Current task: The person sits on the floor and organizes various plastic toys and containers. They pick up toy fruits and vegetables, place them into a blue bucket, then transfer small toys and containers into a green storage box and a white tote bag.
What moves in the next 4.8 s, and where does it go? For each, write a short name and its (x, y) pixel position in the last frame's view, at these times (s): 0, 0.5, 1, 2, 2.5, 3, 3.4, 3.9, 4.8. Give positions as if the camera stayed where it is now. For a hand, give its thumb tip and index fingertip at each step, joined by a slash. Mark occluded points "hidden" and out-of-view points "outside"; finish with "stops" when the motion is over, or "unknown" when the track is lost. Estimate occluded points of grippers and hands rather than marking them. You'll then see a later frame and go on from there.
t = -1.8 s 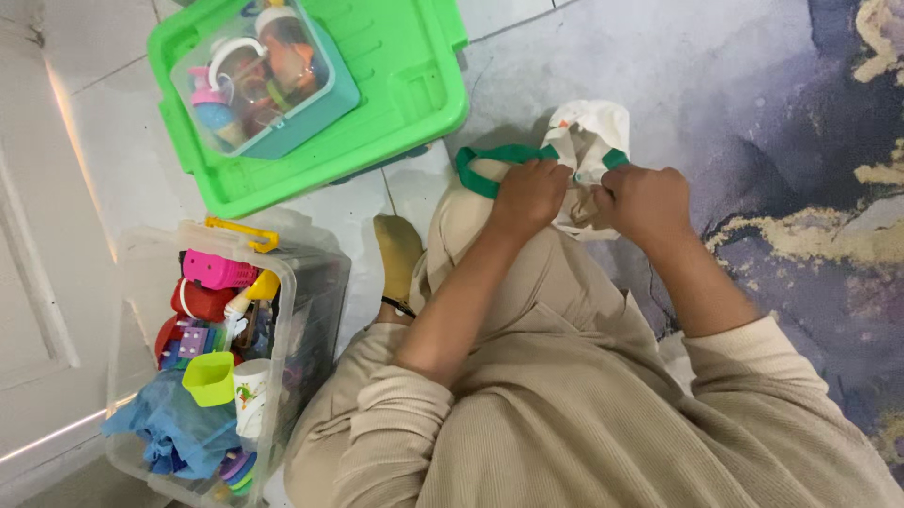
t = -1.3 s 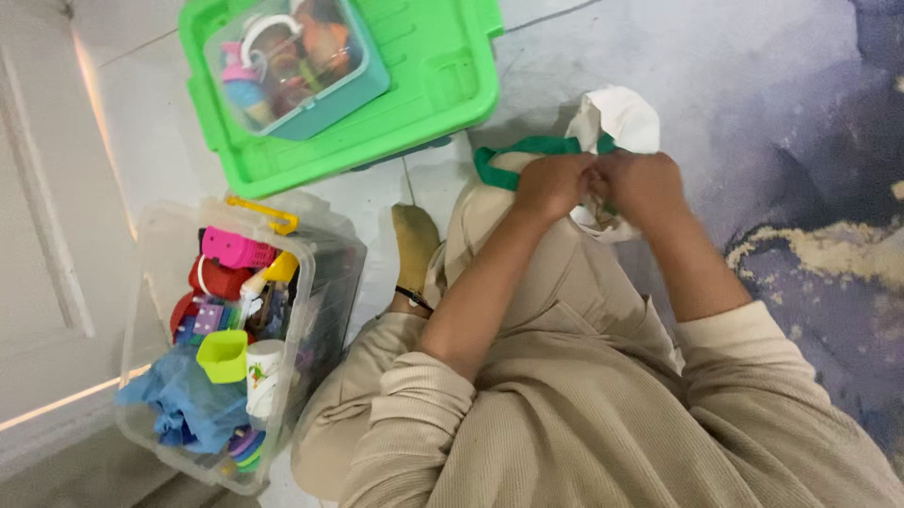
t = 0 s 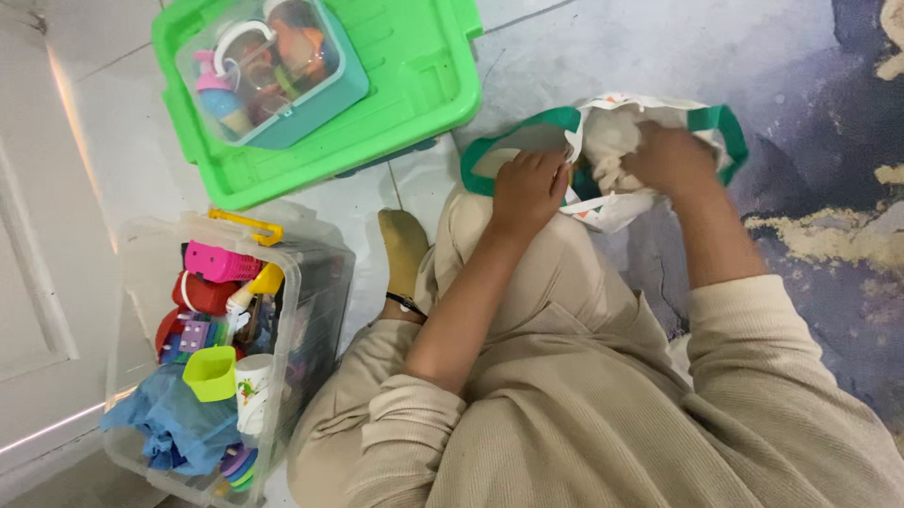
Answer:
cream cloth pouch: (614, 145) (617, 160) (613, 163) (620, 181) (638, 149) (635, 130) (612, 147) (608, 166) hidden
left hand: (567, 168)/(560, 164) (589, 200)/(592, 156) (574, 162)/(568, 151) (589, 237)/(588, 216) (597, 191)/(598, 122) (583, 158)/(588, 141) (585, 163)/(579, 138) (580, 165)/(579, 133) (560, 128)/(553, 132)
right hand: (626, 166)/(645, 128) (639, 152)/(643, 120) (644, 181)/(648, 148) (673, 124)/(664, 94) (651, 154)/(646, 145) (655, 145)/(668, 119) (601, 201)/(618, 161) (613, 231)/(614, 185) (603, 144)/(615, 125)

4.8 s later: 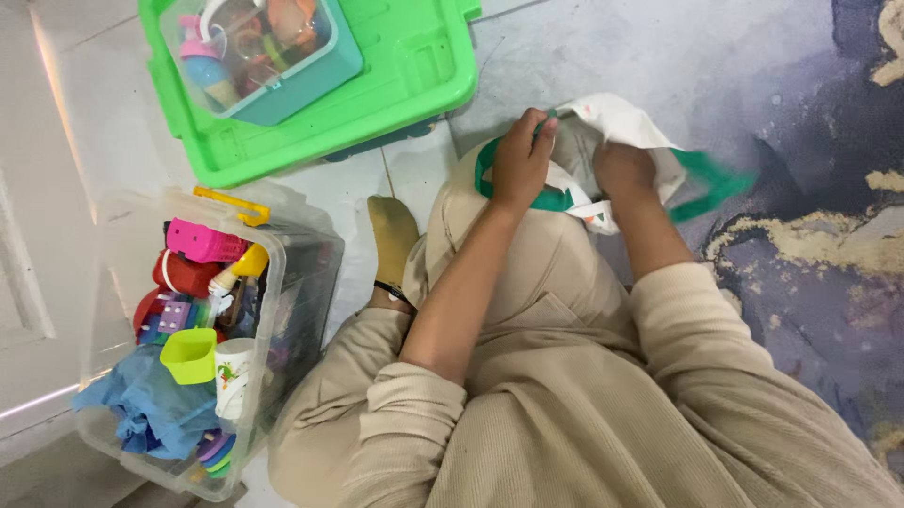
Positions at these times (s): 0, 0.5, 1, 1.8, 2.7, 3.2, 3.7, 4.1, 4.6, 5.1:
white tote bag with green handles: (610, 155) (562, 177) (351, 324) stops
lime green plastic cup: (189, 356) (189, 356) (189, 356) (202, 335) (200, 292) (235, 350) (236, 344) (247, 349) (243, 339) (316, 325)
white printed paper cup: (234, 377) (234, 377) (234, 377) (227, 379) outside outside outside stops
colorful ring stacker toy: (216, 452) (216, 452) (216, 452) (216, 452) (216, 452) (216, 452) (216, 452) (216, 452) (226, 459) (172, 501)
knotted blue fabric bag: (150, 402) (150, 402) (150, 402) (150, 402) (150, 402) (150, 402) (168, 414) (168, 420) stops
left hand: (557, 124)/(550, 128) (498, 162)/(481, 141) (213, 424)/(181, 425) (234, 411)/(201, 403) outside outside/(266, 504) (143, 479)/(99, 495) (191, 481)/(168, 485) (215, 497)/(200, 474) outside
right hand: (598, 143)/(611, 126) (518, 157)/(535, 121) (312, 304)/(291, 278) (213, 364)/(194, 340) (212, 326)/(190, 315) (237, 389)/(228, 379) (238, 396)/(226, 389) (243, 402)/(233, 395) (238, 394)/(225, 390) (311, 365)/(295, 358)

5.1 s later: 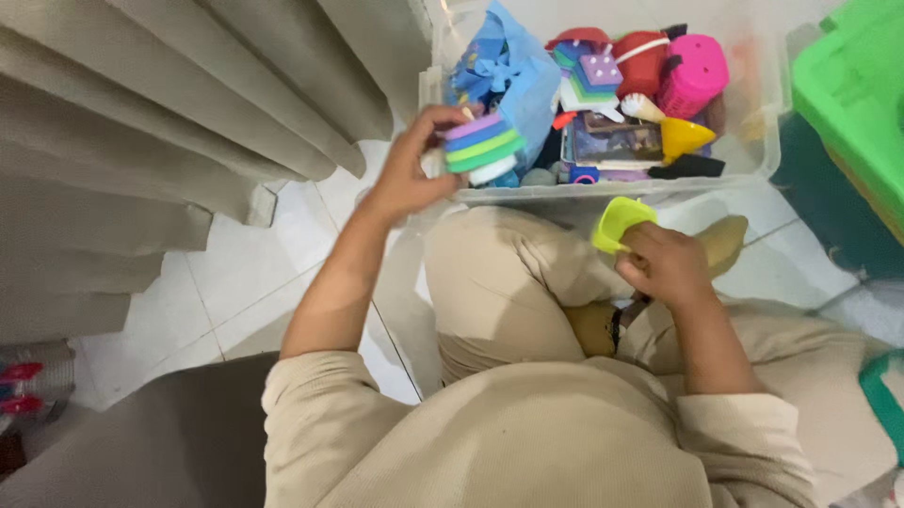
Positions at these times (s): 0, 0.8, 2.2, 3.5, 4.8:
lime green plastic cup: (623, 226) hidden (641, 235) stops
colorful ring stacker toy: (480, 148) (685, 247) hidden hidden outside
knotted blue fabric bag: (506, 78) (506, 78) (506, 78) (498, 87) (558, 113)
left hand: (460, 177)/(465, 125) (660, 282)/(676, 224) (522, 135)/(467, 81) (500, 71)/(495, 66) (564, 68)/(545, 45)
right hand: (623, 255)/(626, 235) (670, 281)/(711, 221) (787, 252)/(848, 242) (471, 180)/(482, 186) outside

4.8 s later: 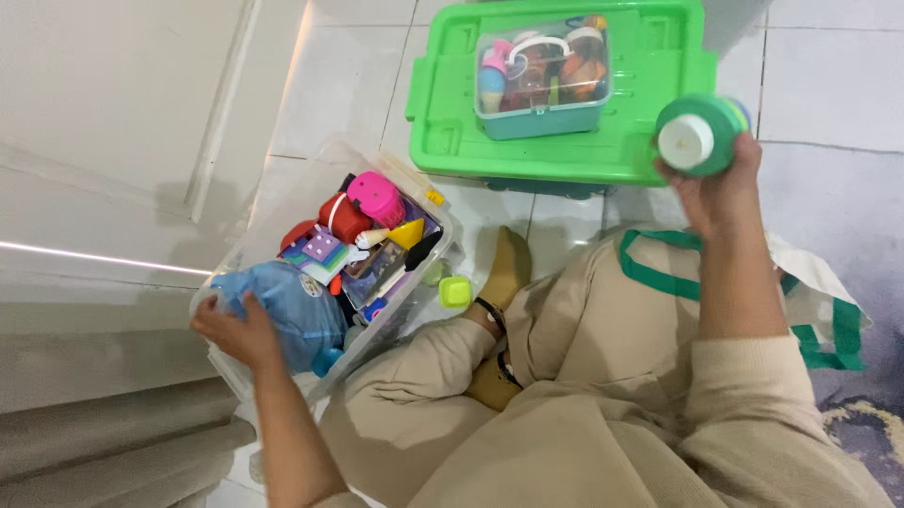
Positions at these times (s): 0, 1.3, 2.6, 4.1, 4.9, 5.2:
white disc base with wooden peg: hidden (491, 294) (431, 310) (346, 458) (431, 330) (441, 304)
small blue plastic funnel: (326, 361) (326, 361) (326, 361) (280, 322) (468, 275) (456, 293)
left hand: (260, 286)/(234, 287) (499, 307)/(484, 285) (435, 320)/(427, 293) (352, 451)/(336, 456) (439, 325)/(427, 316) (443, 297)/(439, 296)
right hand: (741, 131)/(697, 109) outside (589, 106)/(578, 79) (289, 310)/(273, 310) (471, 259)/(467, 251) (464, 315)/(439, 288)

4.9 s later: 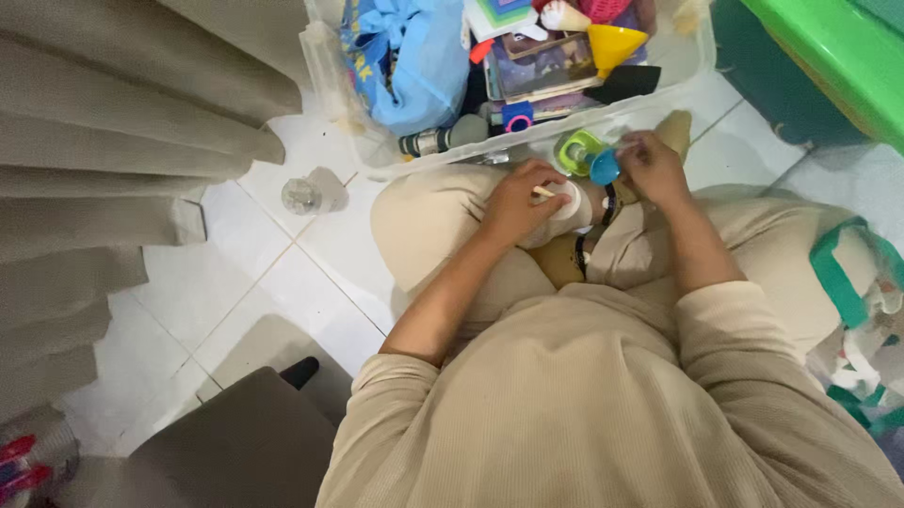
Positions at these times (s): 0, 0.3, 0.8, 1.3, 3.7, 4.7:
white disc base with wooden peg: (558, 199) (570, 177) (605, 159) (577, 165) (586, 163) (586, 163)
small blue plastic funnel: (605, 167) (598, 180) (588, 189) (591, 198) stops
left hand: (566, 199)/(561, 180) (573, 170)/(564, 165) (576, 184)/(565, 164) (579, 188)/(568, 163) (574, 189)/(574, 169) (643, 226)/(655, 184)
right hand: (625, 154)/(627, 142) (584, 206)/(583, 159) (603, 151)/(621, 147) (577, 163)/(596, 152) outside outside

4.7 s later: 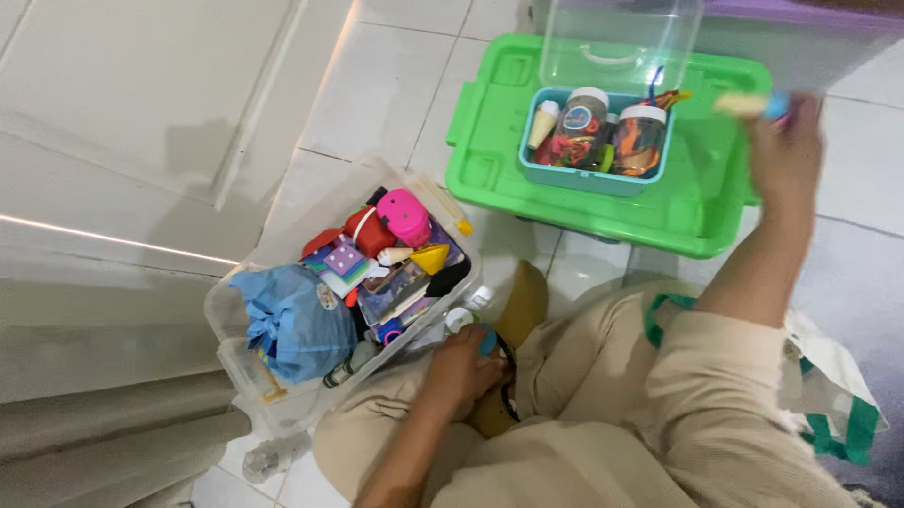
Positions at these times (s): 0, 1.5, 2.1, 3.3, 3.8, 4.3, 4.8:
white tote bag with green handles: (819, 388) (819, 388) (819, 388) (819, 388) (819, 388) (819, 388) (803, 352)
toy ice cream cone with blue scoop: (753, 104) (696, 148) stops
pink toy scoop: (781, 121) (728, 157) stops
clear jar with perforated white lid: (581, 124) (581, 124) (524, 82) (513, 94) stops
olive green toy disc: (607, 158) (607, 158) (607, 158) (611, 156) (557, 152) (646, 288) hidden
left hand: (498, 367)/(488, 331) (723, 210)/(736, 182) (552, 103)/(514, 57) (628, 162)/(631, 128) (557, 159)/(557, 126) (652, 287)/(645, 246) (755, 354)/(764, 336)
right hand: (751, 125)/(772, 103) (747, 156)/(757, 132) (737, 154)/(752, 129) (728, 155)/(746, 133) (719, 147)/(735, 136) (695, 296)/(685, 280) (770, 363)/(802, 346)

